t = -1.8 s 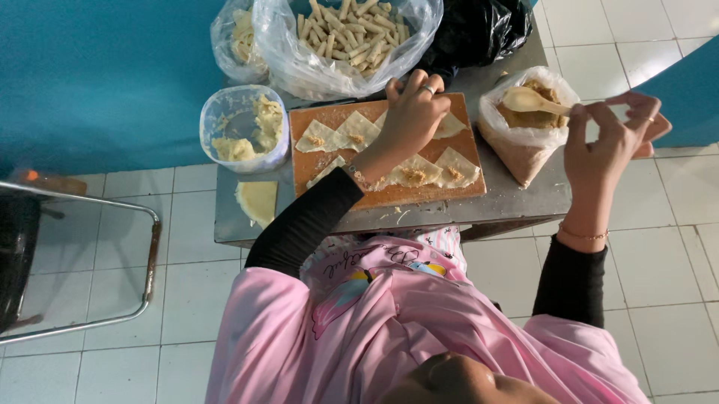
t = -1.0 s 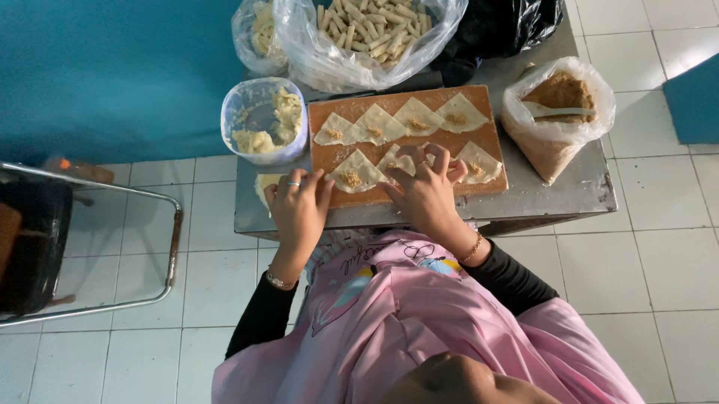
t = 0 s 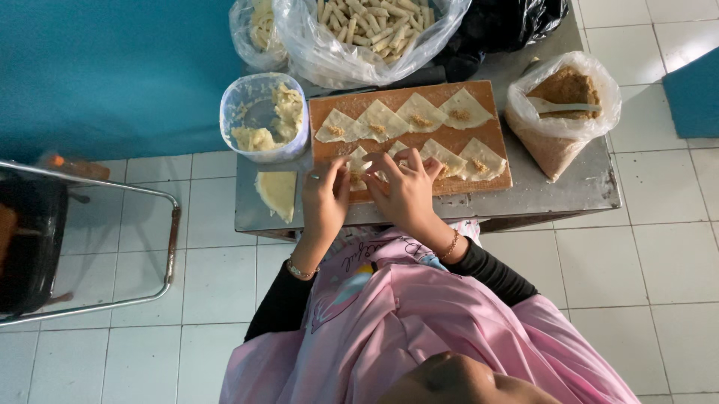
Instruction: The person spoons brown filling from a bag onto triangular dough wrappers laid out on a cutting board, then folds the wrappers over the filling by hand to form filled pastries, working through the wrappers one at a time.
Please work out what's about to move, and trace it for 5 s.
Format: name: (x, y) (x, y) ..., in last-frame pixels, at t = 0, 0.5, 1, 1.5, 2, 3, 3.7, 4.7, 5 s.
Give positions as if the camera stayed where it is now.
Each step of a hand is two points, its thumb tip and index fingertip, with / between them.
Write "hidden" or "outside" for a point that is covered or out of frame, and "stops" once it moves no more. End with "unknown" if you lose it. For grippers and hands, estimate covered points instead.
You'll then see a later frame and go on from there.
dough wrapper with brown filling: (358, 167) (359, 167) (358, 168) (357, 164) (356, 165) (357, 160) (358, 152) (365, 147) (393, 39)
left hand: (346, 175)/(347, 158) (350, 176)/(353, 158) (348, 184)/(350, 174) (351, 173)/(347, 169) (349, 182)/(347, 167) (352, 170)/(351, 168) (339, 174)/(353, 148) (347, 165)/(355, 141) (367, 160)/(369, 150)
right hand: (365, 177)/(367, 157) (363, 184)/(363, 154) (359, 196)/(361, 153) (365, 182)/(361, 172) (369, 180)/(361, 167) (363, 177)/(361, 166) (372, 178)/(359, 158) (367, 155)/(369, 141) (414, 85)/(412, 42)

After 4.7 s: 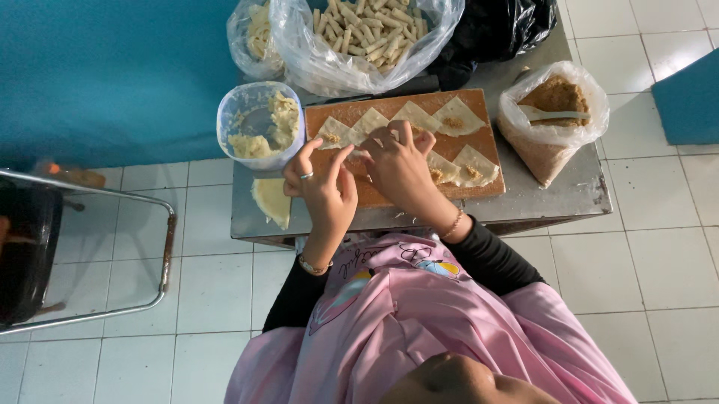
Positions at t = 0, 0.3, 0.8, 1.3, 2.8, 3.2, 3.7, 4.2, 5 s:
dough wrapper with brown filling: (361, 154) (387, 49) hidden hidden hidden hidden hidden hidden hidden
left hand: (343, 172)/(351, 148) (363, 167)/(365, 157) (376, 179)/(371, 176) (377, 178)/(379, 159) (392, 191)/(393, 174) (391, 177)/(389, 170) (387, 171)/(386, 163) (390, 169)/(386, 165) (380, 178)/(388, 158)
right hand: (363, 162)/(365, 148) (408, 93)/(406, 52) (414, 170)/(421, 160) (413, 168)/(414, 164) (407, 187)/(405, 140) (399, 180)/(401, 163) (401, 173)/(398, 165) (396, 178)/(395, 166) (401, 170)/(397, 164)

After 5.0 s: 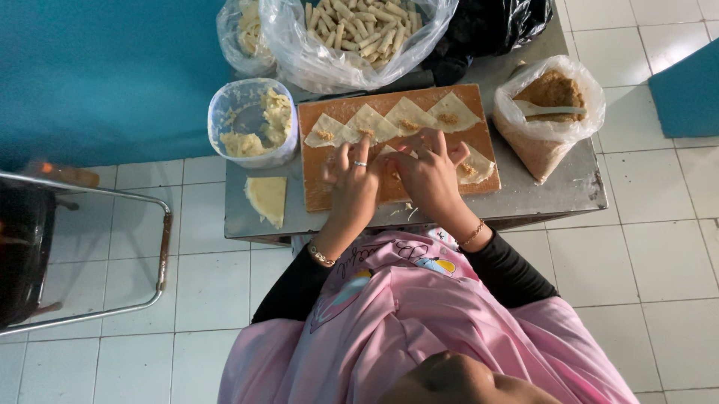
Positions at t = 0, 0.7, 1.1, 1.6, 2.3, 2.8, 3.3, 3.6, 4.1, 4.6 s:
dough wrapper with brown filling: (386, 155) (387, 147) (391, 141) (348, 30) hidden hidden hidden hidden hidden hidden
left hand: (376, 175)/(384, 155) (367, 172)/(378, 133) (357, 163)/(361, 140) (393, 174)/(389, 167) (417, 172)/(416, 161) (419, 173)/(425, 157) (426, 182)/(422, 172) (422, 177)/(421, 171) (421, 172)/(418, 165) (421, 166)/(421, 156)
right hand: (397, 167)/(392, 160) (396, 164)/(388, 148) (388, 146)/(391, 139) (411, 133)/(417, 97) (443, 170)/(447, 154) (434, 173)/(436, 139) (436, 181)/(430, 156) (439, 171)/(436, 149) (427, 171)/(430, 164) (428, 173)/(423, 157)

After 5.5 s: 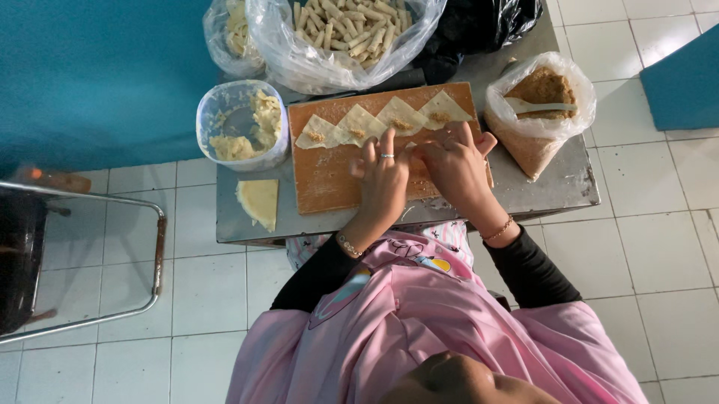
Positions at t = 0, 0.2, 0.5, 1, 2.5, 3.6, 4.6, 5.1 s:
left hand: (405, 164)/(405, 150) (401, 169)/(404, 142) (397, 171)/(399, 153) (386, 162)/(391, 141) (458, 172)/(462, 153) (459, 173)/(457, 167) (447, 171)/(445, 169) (442, 182)/(443, 176)
right hand: (422, 160)/(415, 148) (426, 157)/(415, 143) (426, 156)/(413, 140) (417, 142)/(414, 133) (473, 165)/(486, 137) (471, 170)/(472, 163) (465, 166)/(463, 158) (461, 164)/(461, 156)

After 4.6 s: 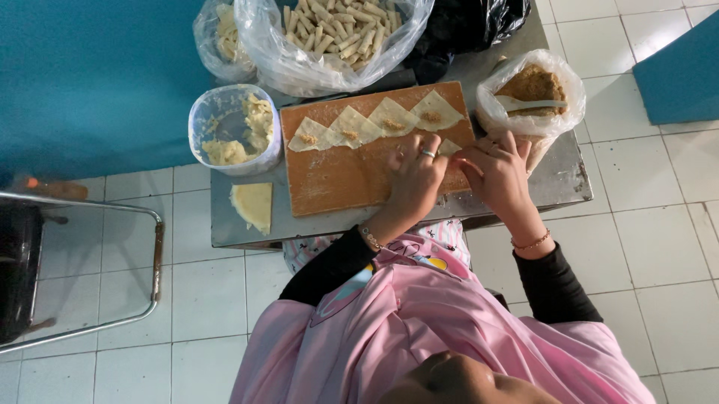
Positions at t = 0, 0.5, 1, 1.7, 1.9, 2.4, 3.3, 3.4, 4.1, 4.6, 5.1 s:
dough wrapper with brown filling: (449, 151) (449, 149) (448, 141) (441, 137) (431, 146) hidden hidden hidden hidden hidden hidden
left hand: (442, 170)/(439, 168) (437, 181)/(438, 175) (435, 164)/(437, 151) (372, 139)/(370, 118) (314, 146)/(313, 127) (294, 144)/(287, 141) (303, 147)/(308, 135) (308, 142)/(314, 133) (306, 142)/(310, 109) (309, 144)/(319, 131) (306, 142)/(310, 137)
right hand: (459, 164)/(457, 157) (455, 163)/(455, 154) (457, 163)/(445, 138) (451, 144)/(443, 138) (433, 153)/(430, 147) (340, 135)/(340, 114) (342, 126)/(329, 112) (341, 128)/(329, 109) (324, 128)/(310, 100) (323, 151)/(313, 108) (323, 136)/(316, 120)

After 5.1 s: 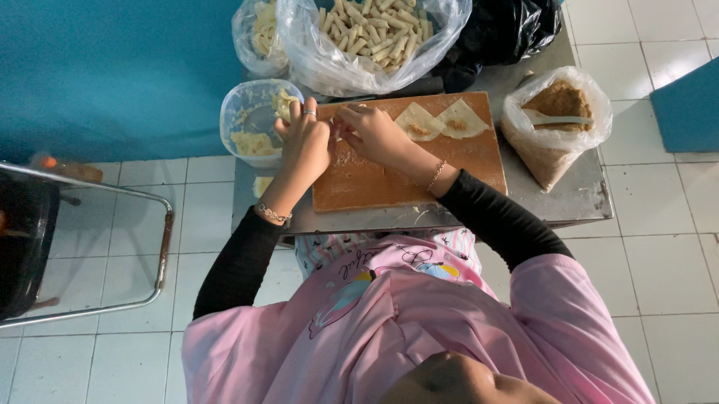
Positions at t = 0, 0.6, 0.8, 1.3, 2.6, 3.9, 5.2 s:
dough wrapper with brown filling: (336, 130) (338, 130) (338, 129) (338, 128) (335, 124) (348, 55) hidden
left hand: (325, 142)/(330, 138) (326, 135)/(327, 131) (325, 137)/(330, 132) (330, 133)/(326, 131) (328, 137)/(325, 125) (337, 141)/(340, 135) (369, 132)/(378, 118)
right hand: (343, 137)/(338, 121) (343, 139)/(345, 134) (346, 137)/(344, 134) (340, 144)/(339, 131) (344, 132)/(340, 118) (378, 79)/(372, 54) (385, 134)/(385, 108)

